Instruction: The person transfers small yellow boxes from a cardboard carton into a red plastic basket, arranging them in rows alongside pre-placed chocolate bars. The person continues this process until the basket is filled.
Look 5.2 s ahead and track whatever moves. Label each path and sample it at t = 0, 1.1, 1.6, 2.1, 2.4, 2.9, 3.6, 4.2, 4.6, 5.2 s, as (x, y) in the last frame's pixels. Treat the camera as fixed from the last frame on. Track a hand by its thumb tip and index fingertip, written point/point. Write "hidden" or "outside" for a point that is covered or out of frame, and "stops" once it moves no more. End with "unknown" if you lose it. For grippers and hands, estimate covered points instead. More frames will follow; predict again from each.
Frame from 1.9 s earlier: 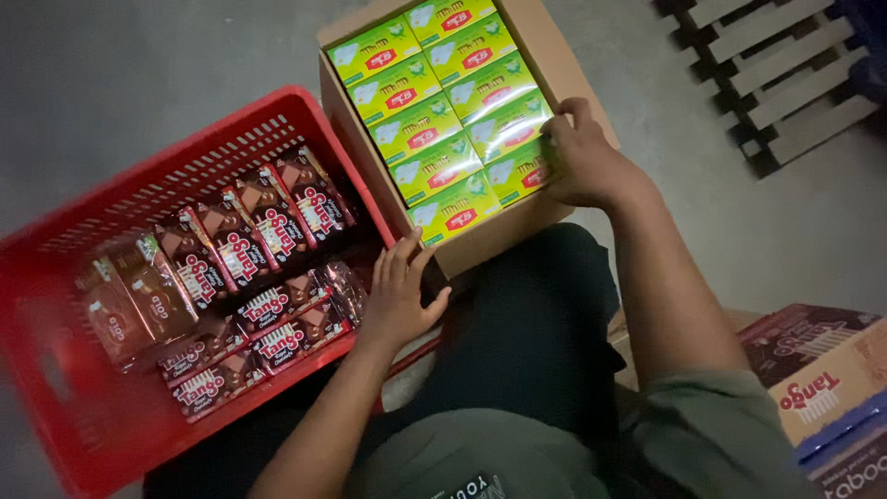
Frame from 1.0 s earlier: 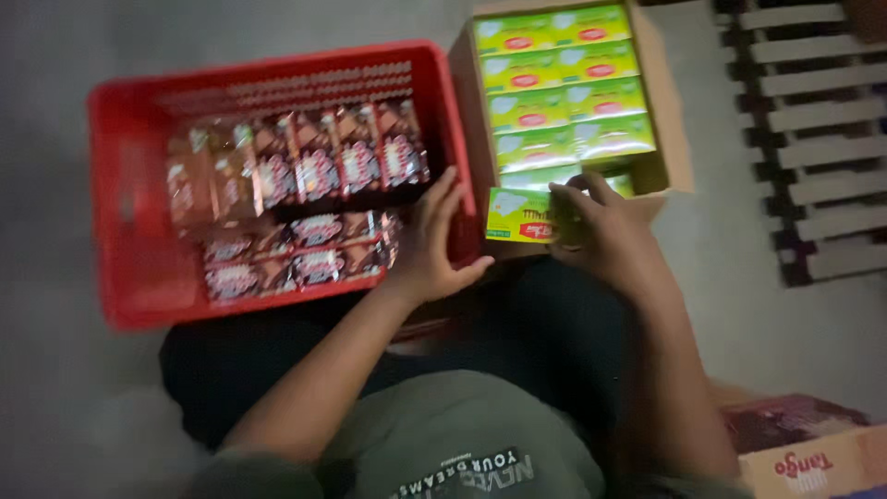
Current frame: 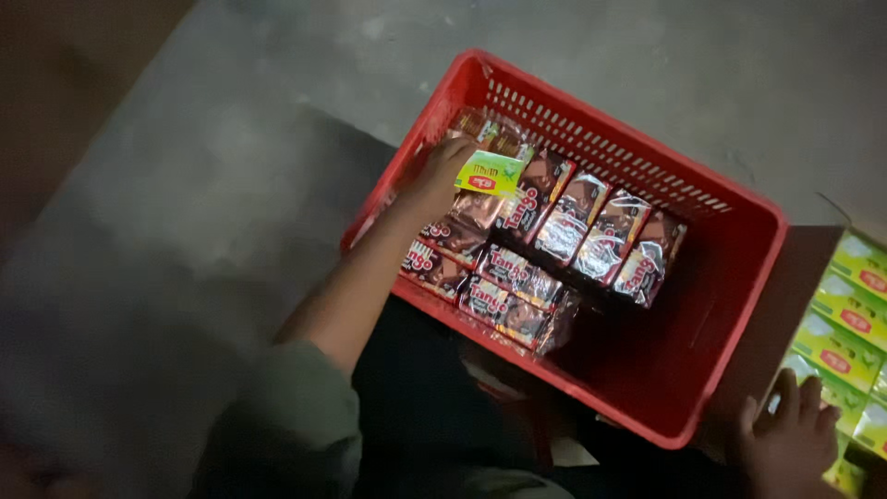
small yellow-green box: (488, 173) (498, 111) (486, 105) stops
small yellow-green box: (799, 432) (799, 432) (799, 432) (799, 432) (799, 432) (800, 430) outside (647, 424) (503, 276) (478, 147)
left hand: (449, 188)/(477, 149) (484, 143)/(503, 103) (490, 172)/(521, 133) (582, 365)/(587, 358) (599, 375)/(596, 363) (591, 369)/(591, 359) (602, 374)/(597, 365) (597, 418)/(645, 386) (466, 290)/(485, 244) (457, 142)/(469, 116)
right hand: (750, 400)/(785, 372) (757, 401)/(780, 402) (752, 394)/(788, 362) (750, 386)/(785, 371) (775, 443)/(792, 427) (813, 463)/(829, 418) outside (658, 467)/(684, 404) (733, 405)/(802, 390) (728, 401)/(800, 384)

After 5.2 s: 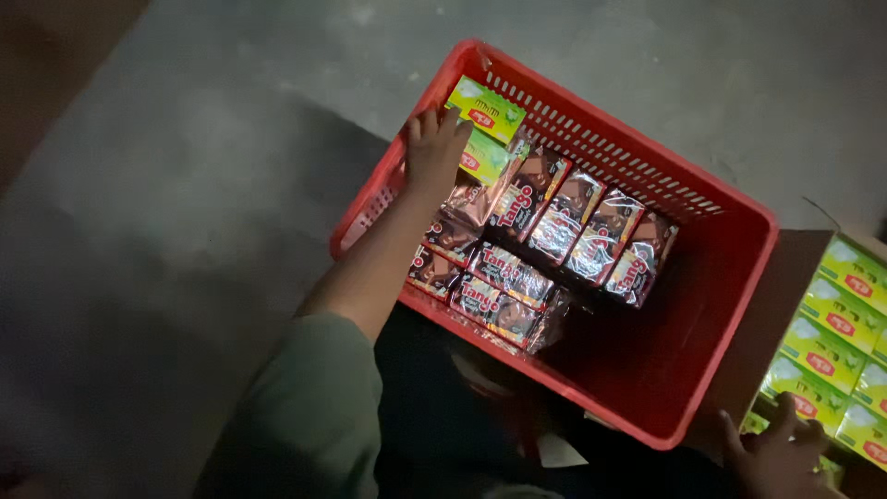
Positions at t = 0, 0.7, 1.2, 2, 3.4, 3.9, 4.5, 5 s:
small yellow-green box: (475, 154) (463, 138) (470, 137) (460, 134) stops
small yellow-green box: (804, 396) (804, 396) (804, 396) (804, 396) (815, 415) (853, 485) (667, 454) (465, 225)
left hand: (454, 148)/(467, 122) (477, 175)/(506, 129) (481, 171)/(500, 122) (565, 337)/(573, 330) (571, 345)/(566, 341) (595, 369)/(603, 361) (590, 423)/(638, 393) (427, 236)/(447, 190)
right hand: (718, 415)/(786, 398) (724, 422)/(788, 400) (730, 415)/(795, 395) (713, 408)/(784, 392) (797, 431)/(834, 411) outside (663, 479)/(707, 419) (742, 414)/(769, 389)

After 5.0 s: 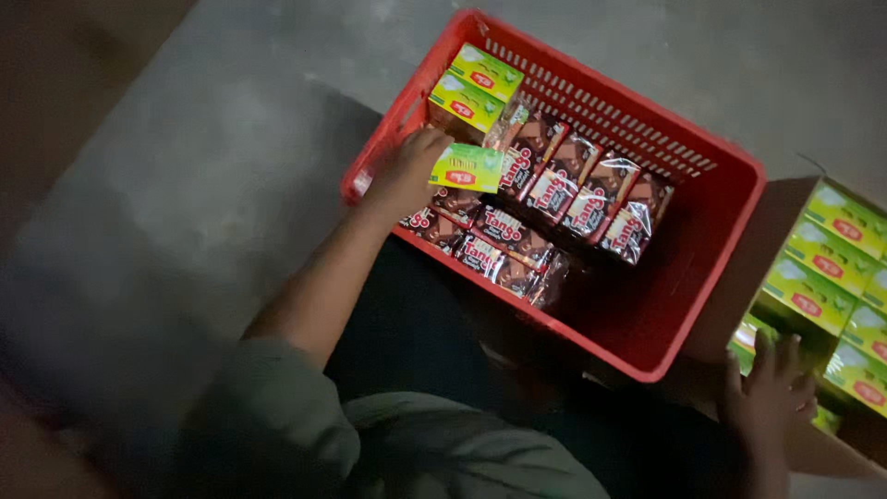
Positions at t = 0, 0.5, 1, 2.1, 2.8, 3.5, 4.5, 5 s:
small yellow-green box: (466, 168) (462, 144) (451, 133) (443, 122) (438, 125) (452, 136) stops
small yellow-green box: (858, 378) (858, 378) (858, 378) (858, 378) (858, 378) (858, 378) (840, 371) (882, 408)
left hand: (434, 186)/(451, 142) (438, 146)/(450, 113) (479, 188)/(495, 136) (503, 154)/(500, 95) (518, 143)/(501, 85) (573, 325)/(574, 314) (566, 324)/(560, 319) (580, 323)/(568, 314)
right hand: (732, 355)/(761, 333) (745, 363)/(766, 335) (752, 359)/(773, 335) (752, 357)/(772, 334) (737, 355)/(762, 335) (722, 357)/(731, 352) (830, 415)/outside (880, 440)/outside

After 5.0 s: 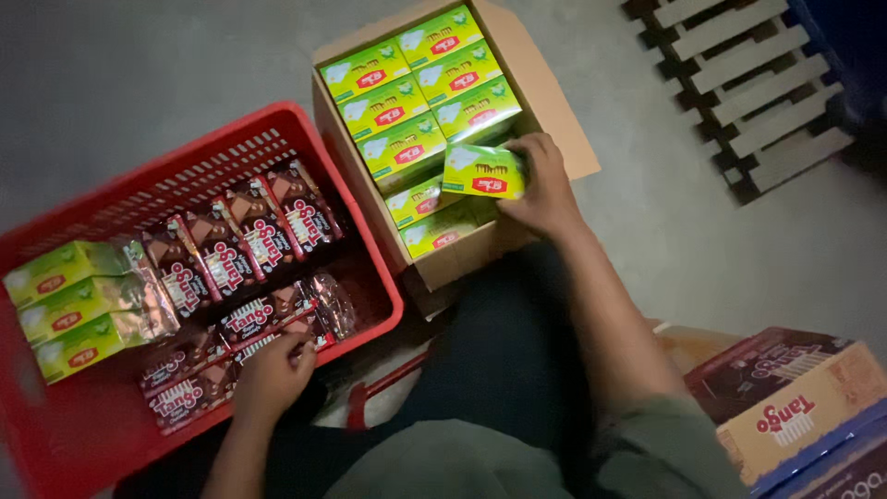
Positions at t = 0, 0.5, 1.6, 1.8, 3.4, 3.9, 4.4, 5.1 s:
small yellow-green box: (484, 172) (375, 308) (126, 379) (138, 376) (129, 378) (177, 354) (162, 354) (136, 367)
left hand: (311, 346)/(311, 342) (320, 371)/(283, 321) (130, 417)/(88, 380) (118, 415)/(104, 384) (156, 363)/(170, 366) (196, 370)/(184, 373) (184, 369)/(174, 373) (228, 357)/(231, 355)
right hand: (501, 193)/(506, 146) (419, 333)/(391, 274) (439, 215)/(425, 184) (439, 213)/(425, 192) (415, 227)/(404, 194) (414, 228)/(407, 193) (413, 230)/(404, 192) (429, 218)/(413, 196)

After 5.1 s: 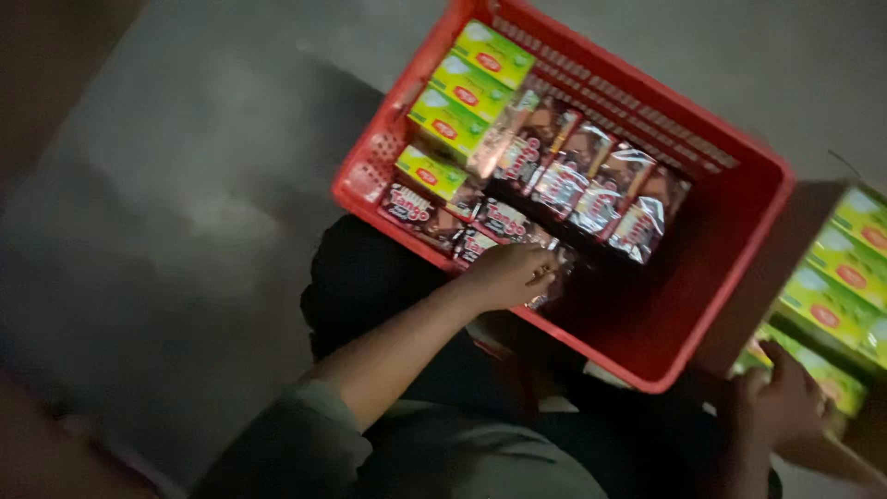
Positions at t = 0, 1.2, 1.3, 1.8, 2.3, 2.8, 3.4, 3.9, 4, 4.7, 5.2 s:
small yellow-green box: (876, 344) outside outside outside (779, 394) (636, 361) (434, 206) (424, 209) (427, 214) (420, 213) (399, 186)
left hand: (547, 277)/(542, 274) (544, 281)/(528, 285) (543, 280)/(532, 284) (547, 282)/(535, 283) (636, 356)/(666, 329) (591, 373)/(637, 328) (412, 224)/(428, 178) (409, 186)/(420, 174) (416, 184)/(420, 174) (444, 203)/(465, 197) (468, 225)/(479, 215)
right hand: (758, 372)/(762, 341) (851, 401)/outside (877, 406)/outside outside (773, 436)/(861, 411) (653, 411)/(698, 348) (766, 354)/(801, 337) (770, 344)/(799, 368) (774, 347)/(789, 381) (773, 349)/(801, 368) (763, 341)/(802, 320)

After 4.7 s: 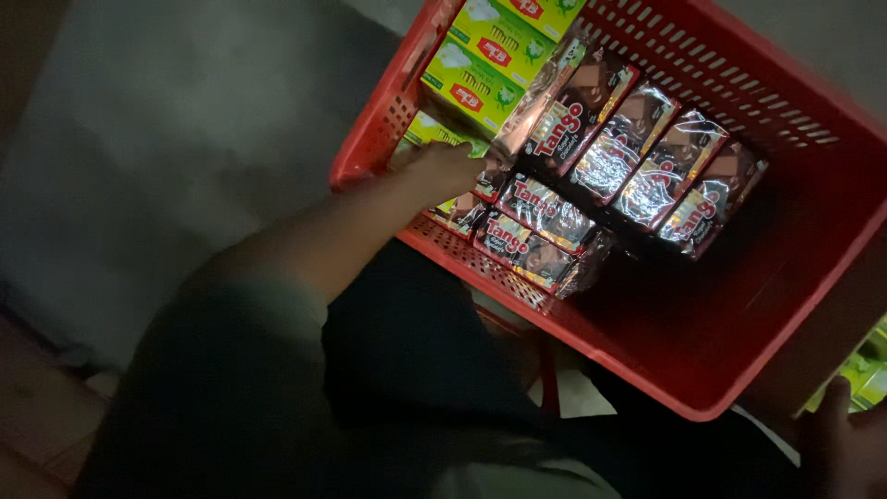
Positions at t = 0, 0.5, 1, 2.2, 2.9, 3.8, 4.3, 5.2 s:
small yellow-green box: (432, 187) (407, 161) (417, 161) stops
small yellow-green box: outside outside outside outside outside (655, 375) (515, 213) (515, 190)
left hand: (459, 180)/(484, 172) (487, 216)/(500, 202) (575, 288)/(593, 278) (582, 274)/(570, 275) (579, 273)/(566, 272) (609, 388)/(690, 368) (478, 233)/(524, 192) (486, 186)/(522, 157)
right hand: (844, 375)/(873, 396) (837, 373)/outside (830, 367)/(860, 336) outside outside (688, 467)/(742, 410) (787, 334)/(878, 318) (755, 320)/(863, 311)

